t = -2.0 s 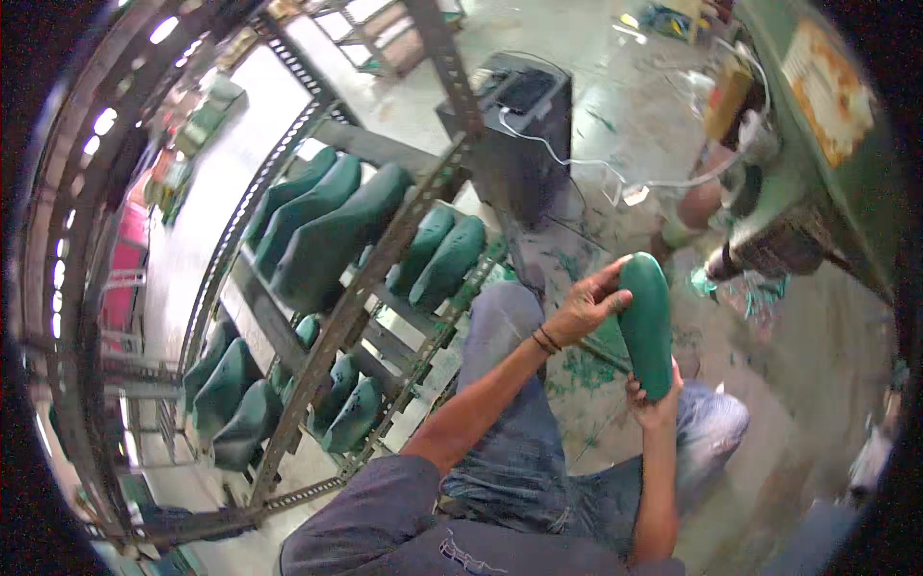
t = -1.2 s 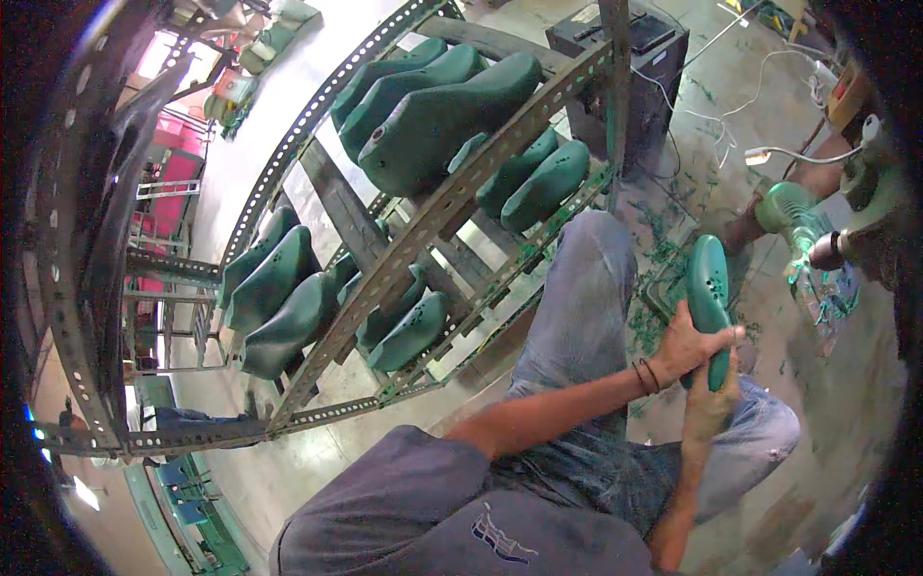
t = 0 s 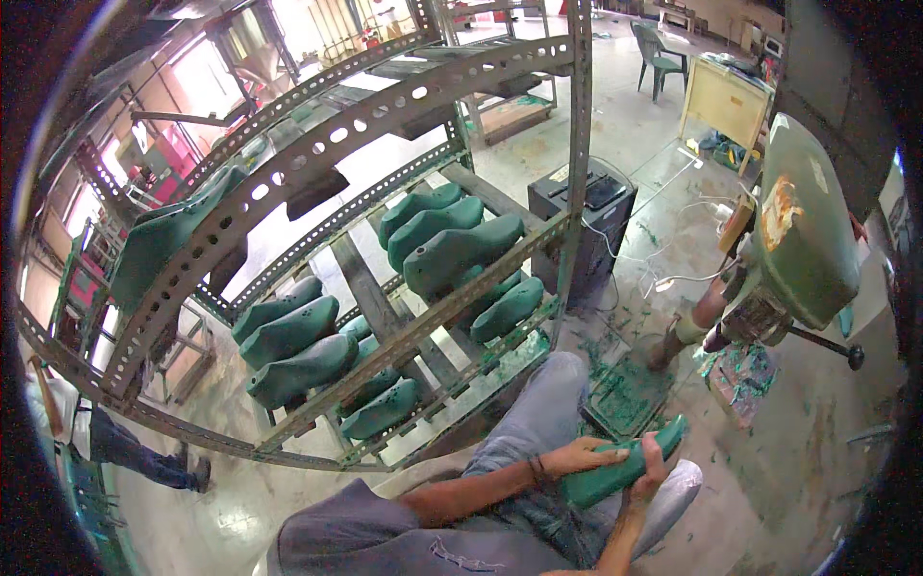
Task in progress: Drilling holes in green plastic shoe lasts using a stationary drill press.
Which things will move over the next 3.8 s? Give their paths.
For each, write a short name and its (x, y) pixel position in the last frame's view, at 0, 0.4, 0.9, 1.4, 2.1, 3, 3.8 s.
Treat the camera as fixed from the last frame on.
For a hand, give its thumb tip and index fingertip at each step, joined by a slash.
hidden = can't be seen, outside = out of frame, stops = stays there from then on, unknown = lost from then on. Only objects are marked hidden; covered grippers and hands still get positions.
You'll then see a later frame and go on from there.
green plastic shoe last: (623, 465) (601, 453) (600, 447) (627, 452) (421, 335) (248, 55) (185, 179)
left hand: (621, 461)/(617, 469) (616, 442)/(622, 445) (613, 442)/(615, 448) (609, 449)/(625, 452) (372, 423)/(327, 308) (237, 126)/(232, 61) (135, 200)/(137, 192)
right hand: (644, 456)/(673, 436) (668, 402)/(654, 403) (650, 412)/(653, 407) (691, 412)/(676, 397) (611, 445)/(612, 441) (606, 449)/(605, 446) (605, 453)/(605, 451)

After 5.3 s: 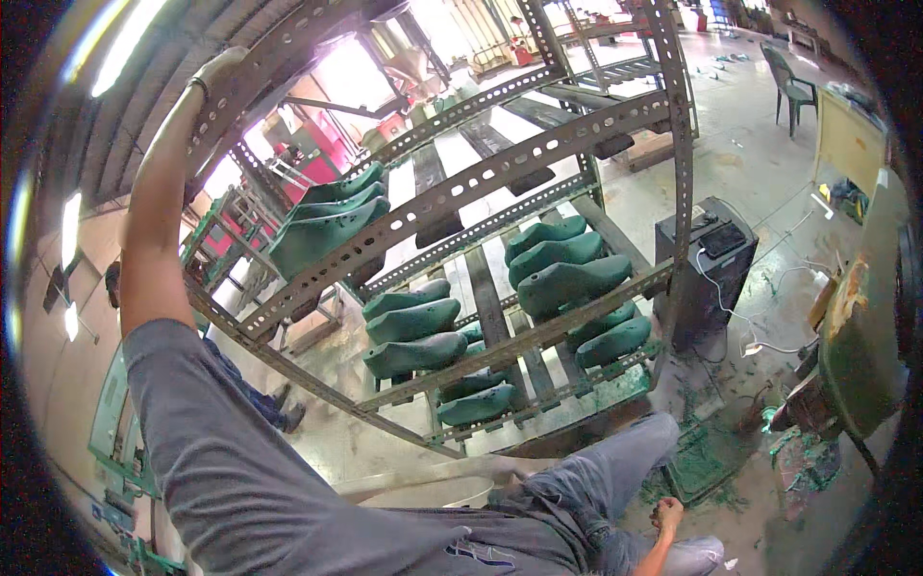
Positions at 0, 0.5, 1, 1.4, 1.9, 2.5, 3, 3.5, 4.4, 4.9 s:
green plastic shoe last: hidden hidden (673, 243) (683, 488) (706, 501) (725, 485) (712, 497) (713, 499) (716, 471) (720, 467)
left hand: (174, 72)/(176, 64) (281, 89)/(280, 81) (645, 324)/(641, 273) (636, 525)/(671, 475) (730, 495)/(729, 486) (745, 458)/(750, 461) (740, 447)/(737, 462) (737, 457)/(736, 463) (734, 439)/(729, 437) (733, 447)/(733, 445)
right hand: (660, 500)/(660, 498) (676, 507)/(676, 510) (684, 496)/(698, 483) (645, 499)/(681, 492) (683, 502)/(711, 506) (722, 496)/(715, 486) (701, 513)/(689, 505) (716, 507)/(703, 498) (710, 488)/(703, 487) (697, 486)/(731, 479)

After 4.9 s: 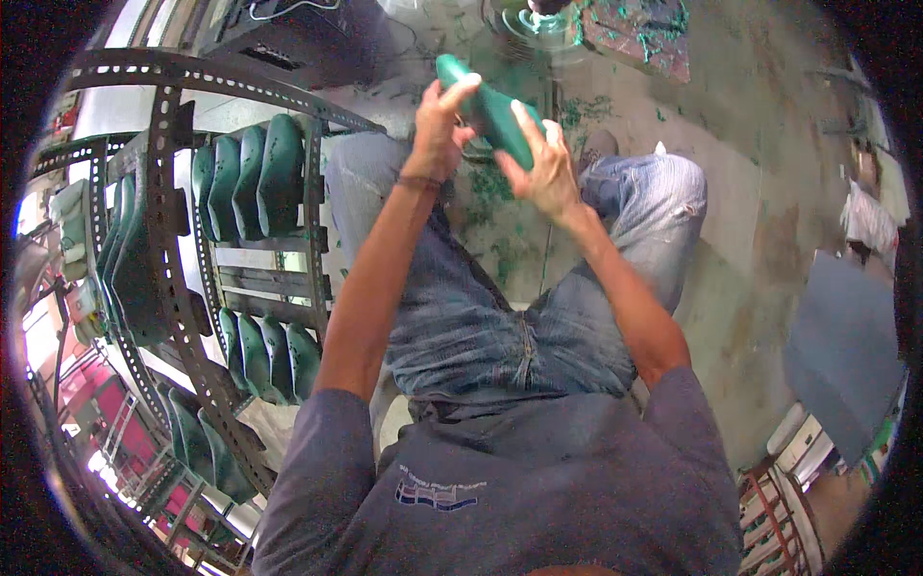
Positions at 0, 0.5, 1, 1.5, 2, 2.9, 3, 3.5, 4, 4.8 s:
green plastic shoe last: (493, 112) (494, 105) (496, 116) (511, 123) (525, 100) (527, 81) stops
left hand: (476, 85)/(472, 84) (445, 74)/(487, 72) (479, 76)/(479, 75) (494, 81)/(494, 86) (483, 46)/(514, 54) (481, 37)/(521, 37) (483, 35)/(523, 37) (486, 31)/(527, 31) (484, 37)/(524, 40) (488, 36)/(524, 41)
right hand: (501, 153)/(521, 106) (490, 172)/(519, 118) (487, 183)/(526, 122) (494, 174)/(531, 123) (526, 117)/(514, 100) (523, 120)/(520, 91) (522, 119)/(521, 88) (525, 118)/(535, 69) (523, 124)/(522, 94) (540, 117)/(515, 128)

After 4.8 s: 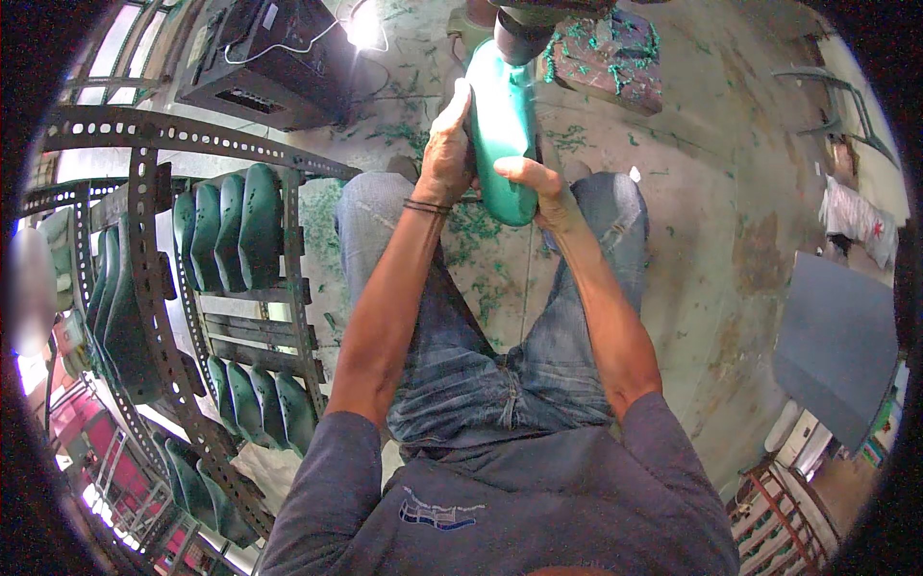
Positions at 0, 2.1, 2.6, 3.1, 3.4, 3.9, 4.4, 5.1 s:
left hand: (461, 84)/(496, 84) (450, 76)/(489, 73) (461, 80)/(497, 78) (459, 85)/(477, 78) (463, 81)/(487, 76) (465, 81)/(495, 78) (465, 79)/(491, 74) (493, 131)/(494, 127)
right hand: (515, 162)/(490, 174) (494, 164)/(506, 118) (512, 149)/(495, 142) (501, 160)/(501, 123) (504, 158)/(504, 121) (504, 157)/(506, 124) (502, 159)/(514, 114) (491, 159)/(501, 144)

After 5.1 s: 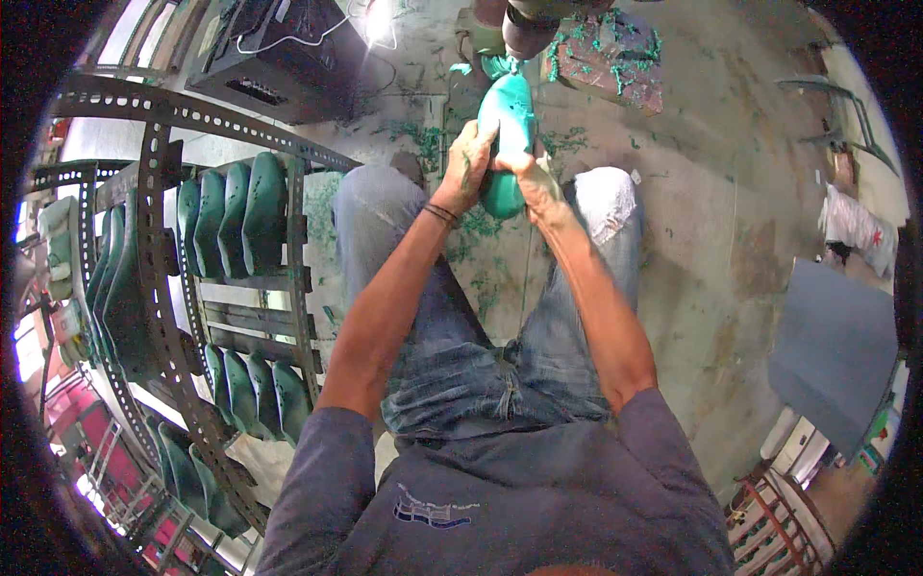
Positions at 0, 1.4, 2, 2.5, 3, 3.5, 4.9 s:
green plastic shoe last: (508, 140) (504, 150) (512, 121) (510, 118) (510, 119) (509, 105) (509, 105)
left hand: (497, 126)/(498, 123) (487, 95)/(481, 99) (466, 74)/(504, 70) (463, 72)/(501, 69) (464, 76)/(500, 72) (466, 74)/(501, 70) (463, 73)/(489, 73)
right hand: (494, 153)/(504, 140) (499, 179)/(501, 152) (509, 158)/(519, 108) (507, 157)/(519, 108) (502, 166)/(520, 114) (504, 136)/(527, 96) (518, 128)/(499, 123)

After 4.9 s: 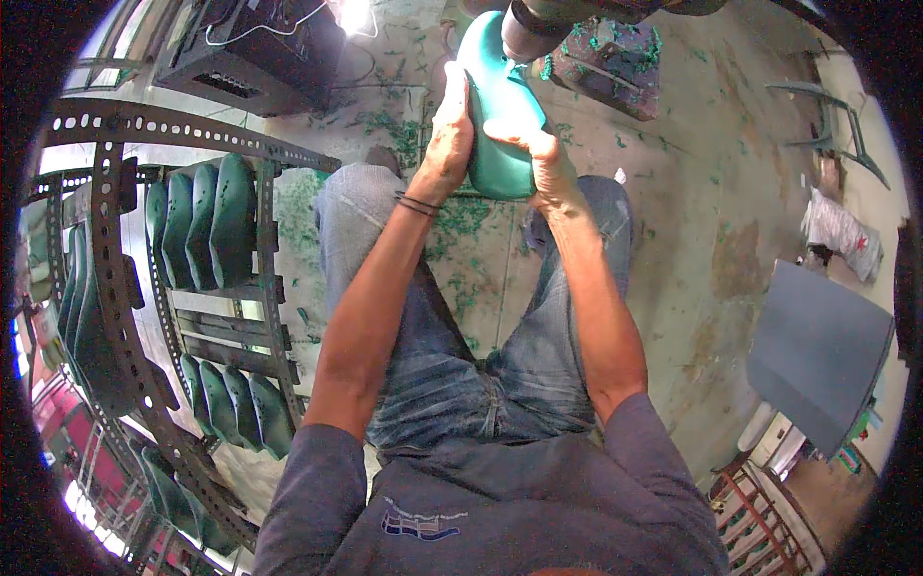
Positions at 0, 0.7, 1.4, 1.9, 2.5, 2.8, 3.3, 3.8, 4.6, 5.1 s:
green plastic shoe last: (499, 105) (506, 104) (494, 104) (483, 93) (490, 88) (494, 89) (498, 88) (480, 115) (495, 95) (493, 93)
left hand: (450, 69)/(478, 68) (470, 78)/(475, 60) (491, 96)/(485, 84) (445, 74)/(461, 73) (478, 85)/(473, 74) (478, 83)/(479, 77) (476, 86)/(486, 73) (467, 120)/(461, 118) (478, 85)/(479, 76) (475, 77)/(477, 72)
right hand: (508, 131)/(486, 124) (502, 130)/(490, 118) (480, 142)/(526, 95) (479, 156)/(508, 112) (485, 140)/(506, 99) (486, 140)/(503, 102) (486, 136)/(504, 95) (467, 169)/(491, 130) (482, 156)/(498, 116) (480, 150)/(498, 105)

